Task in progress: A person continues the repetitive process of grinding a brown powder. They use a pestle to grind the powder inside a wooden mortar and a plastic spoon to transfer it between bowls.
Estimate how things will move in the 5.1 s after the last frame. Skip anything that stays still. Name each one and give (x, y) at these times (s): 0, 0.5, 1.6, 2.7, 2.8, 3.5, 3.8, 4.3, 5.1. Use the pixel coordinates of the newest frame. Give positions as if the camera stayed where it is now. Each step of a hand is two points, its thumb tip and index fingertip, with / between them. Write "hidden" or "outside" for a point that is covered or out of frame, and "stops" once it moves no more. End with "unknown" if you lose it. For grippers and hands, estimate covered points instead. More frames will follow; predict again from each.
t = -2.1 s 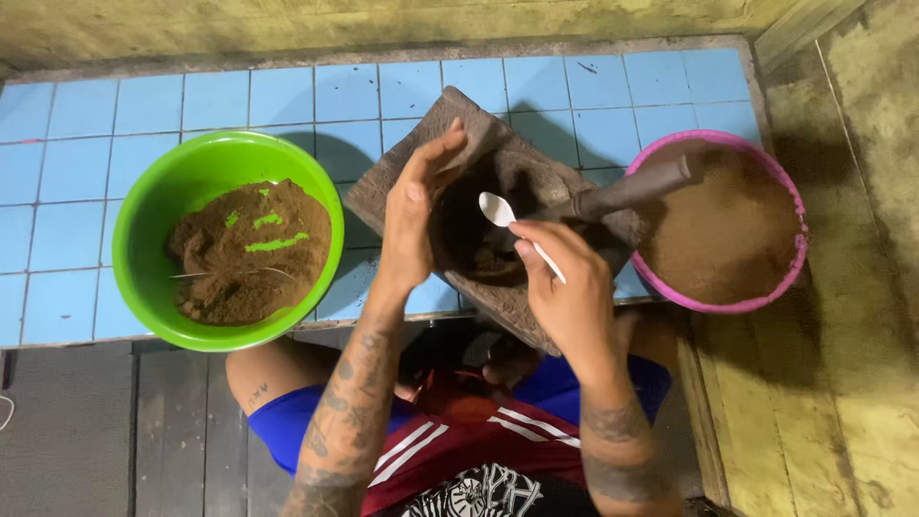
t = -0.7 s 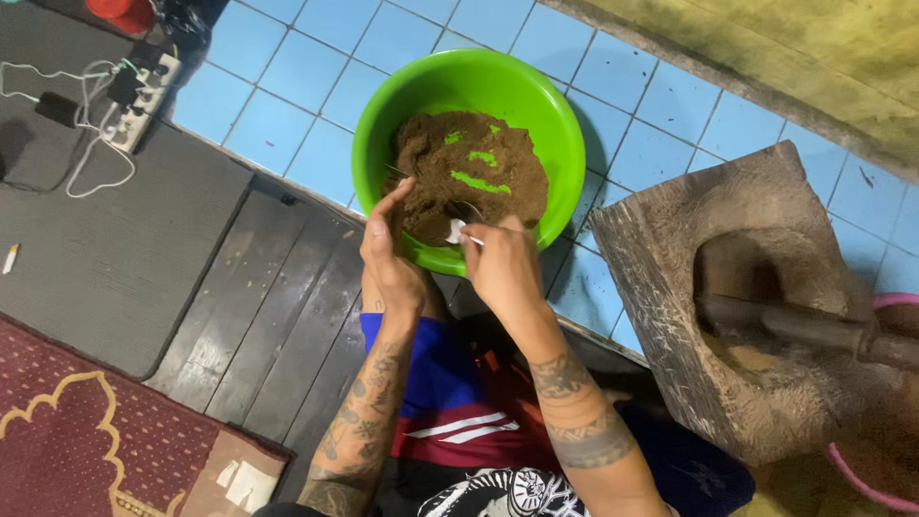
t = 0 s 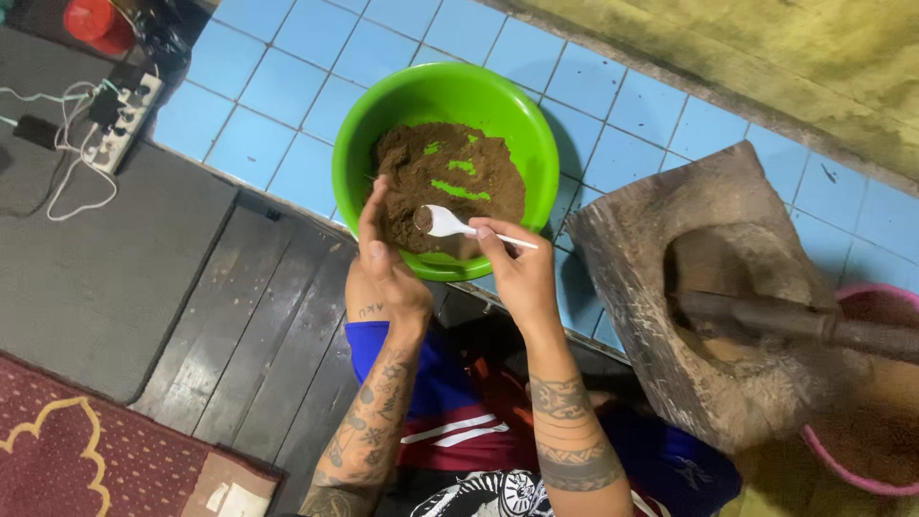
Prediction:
white plastic spoon: (468, 230) (678, 287) (765, 328) (442, 237) (441, 234) (487, 239) (567, 270) (806, 349) (792, 346)
left hand: (372, 245)/(381, 186) (571, 274)/(586, 194) (605, 348)/(636, 236) (375, 263)/(375, 201) (375, 263)/(375, 201) (371, 257)/(378, 191) (438, 263)/(462, 188) (690, 253)/(723, 206) (689, 293)/(710, 261)
right hand: (481, 231)/(470, 219) (703, 306)/(692, 284) (758, 338)/(763, 319) (441, 241)/(430, 234) (443, 237)/(432, 230) (497, 241)/(487, 232) (583, 276)/(573, 263) (813, 371)/(811, 346) (795, 364)/(793, 347)

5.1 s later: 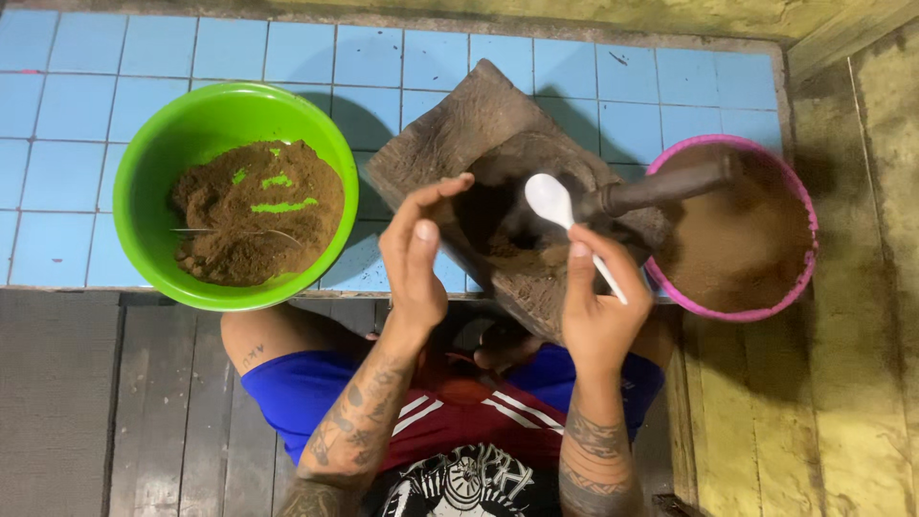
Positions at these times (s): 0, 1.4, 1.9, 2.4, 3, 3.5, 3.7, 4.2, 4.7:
white plastic spoon: (572, 230) (270, 260) (271, 253) (385, 243) (537, 226) (542, 229) (536, 230) (483, 250) (289, 262)
left hand: (421, 224)/(460, 184) (171, 294)/(192, 251) (164, 295)/(161, 245) (280, 254)/(266, 190) (415, 197)/(410, 135) (419, 195)/(423, 132) (411, 199)/(427, 137) (314, 262)/(339, 207) (159, 297)/(186, 252)
right hand: (580, 244)/(573, 230) (275, 260)/(266, 258) (280, 254)/(265, 248) (397, 249)/(386, 234) (543, 235)/(535, 221) (543, 246)/(528, 228) (543, 249)/(534, 231) (498, 266)/(494, 253) (295, 262)/(289, 261)

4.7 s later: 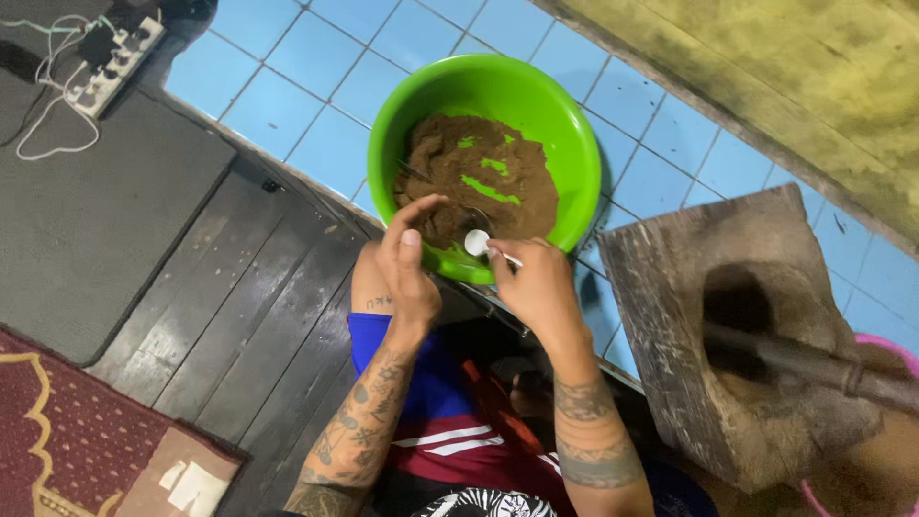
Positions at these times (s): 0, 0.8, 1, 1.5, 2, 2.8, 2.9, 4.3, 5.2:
white plastic spoon: (487, 247) (525, 240) (607, 274) (819, 399) (779, 372) (790, 433) (792, 436) (794, 334) (799, 333)
dark wooden pestle: (826, 369) (826, 369) (826, 369) (826, 369) (826, 369) (866, 382) (854, 378) (695, 360) (684, 346)
left hand: (408, 230)/(435, 197) (425, 240)/(448, 183) (477, 256)/(506, 195) (746, 331)/(783, 279) (789, 325)/(797, 302) outside outside (838, 439)/(764, 420) (774, 391)/(726, 397)
right hand: (494, 251)/(485, 245) (535, 251)/(527, 231) (616, 290)/(615, 266) (826, 429)/(830, 401) (773, 386)/(777, 368) (830, 460)/(822, 447) (845, 472)/(826, 455) (816, 346)/(797, 339) (811, 343)/(796, 333)

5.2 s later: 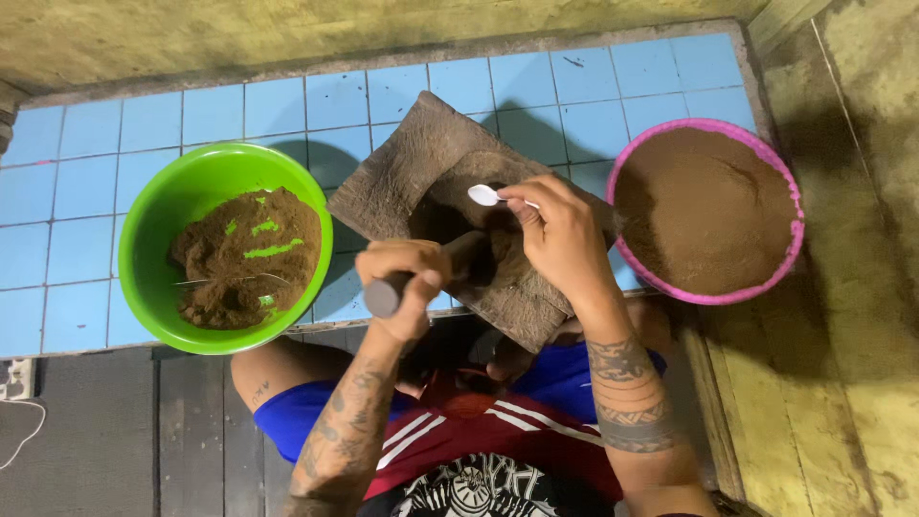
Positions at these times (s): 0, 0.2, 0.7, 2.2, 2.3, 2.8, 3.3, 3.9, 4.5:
white plastic spoon: (500, 197) (493, 201) (524, 176) (258, 304) (253, 303) (257, 304) (279, 280) (482, 254) (525, 244)
dark wooden pestle: (421, 273) (399, 270) (430, 150) (405, 153) stops
left hand: (440, 273)/(434, 297) (428, 258)/(417, 291) (423, 88)/(414, 84) (180, 314)/(205, 281) (182, 315)/(203, 282) (106, 374)/(145, 297) (129, 364)/(164, 279) (305, 256)/(354, 192) (405, 177)/(447, 154)
right hand: (512, 198)/(499, 198) (522, 213)/(494, 211) (544, 178)/(528, 180) (276, 312)/(264, 306) (265, 310)/(258, 304) (273, 306)/(261, 298) (303, 283)/(299, 272) (511, 279)/(515, 263) (546, 269)/(551, 254)

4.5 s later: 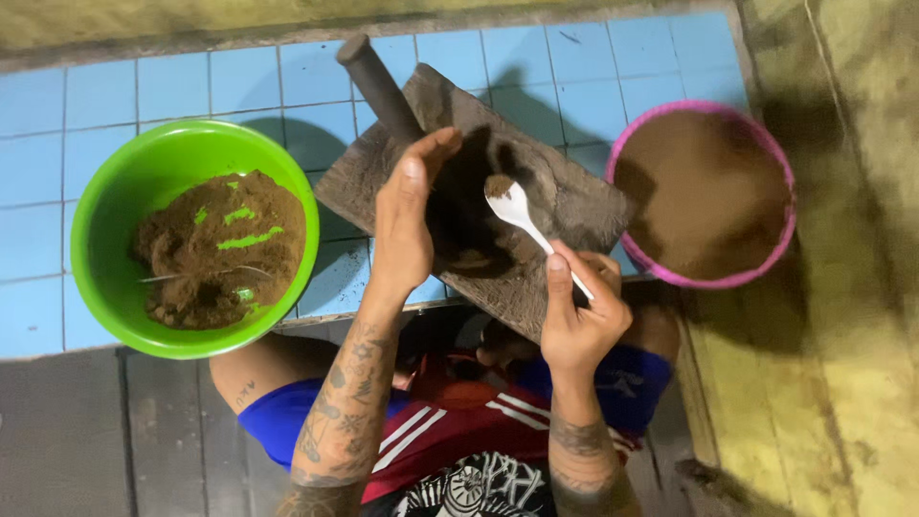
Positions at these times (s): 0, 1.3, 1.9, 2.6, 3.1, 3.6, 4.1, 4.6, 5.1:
white plastic spoon: (534, 233) (388, 263) (234, 285) (249, 278) (440, 148) (544, 149) (553, 143) (539, 153) (542, 152)
left hand: (409, 162)/(451, 135) (249, 272)/(261, 243) (104, 307)/(108, 285) (100, 366)/(104, 315) (285, 207)/(293, 141) (429, 134)/(439, 97) (422, 132)/(450, 106) (444, 138)/(484, 126) (426, 152)/(487, 128)
right hand: (557, 258)/(562, 243) (415, 293)/(418, 277) (238, 279)/(237, 276) (271, 261)/(260, 255) (500, 151)/(486, 135) (616, 125)/(589, 138) (614, 137)/(616, 125) (584, 150)/(589, 152) (586, 153)/(586, 155)

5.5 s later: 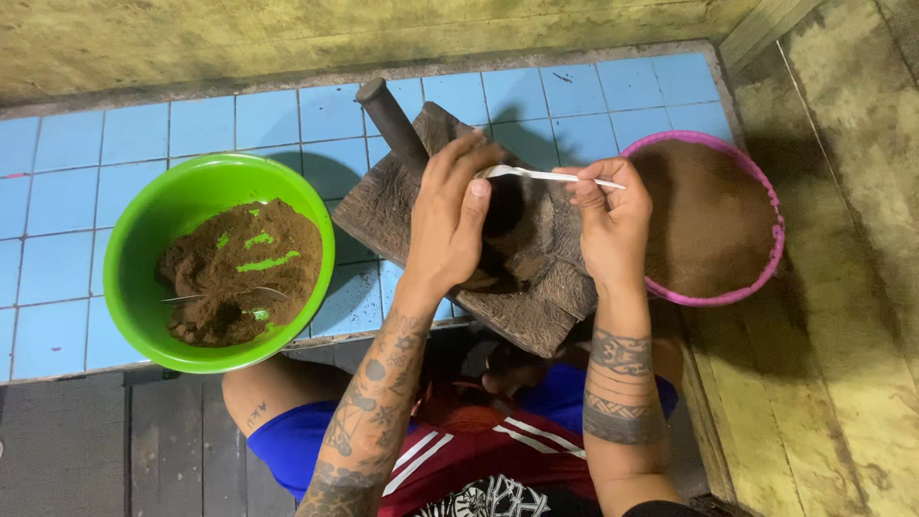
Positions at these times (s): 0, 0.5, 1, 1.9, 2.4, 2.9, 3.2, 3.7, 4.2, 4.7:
white plastic spoon: (543, 175) (541, 182) (383, 238) (260, 316) (261, 304) (302, 270) (457, 228) (555, 224) (546, 223) (542, 223)
left hand: (479, 179)/(504, 149) (475, 205)/(494, 153) (217, 283)/(280, 237) (110, 360)/(161, 311) (108, 354)/(133, 302) (185, 316)/(143, 262) (310, 259)/(292, 179) (405, 193)/(473, 152) (423, 194)/(469, 159) (411, 200)/(462, 173)
right hand: (581, 175)/(582, 179) (579, 177)/(581, 177) (426, 246)/(420, 228) (274, 315)/(266, 312) (289, 297)/(274, 294) (332, 271)/(322, 260) (496, 248)/(487, 228) (583, 240)/(574, 225) (577, 242)/(563, 234) (573, 245)/(550, 243)

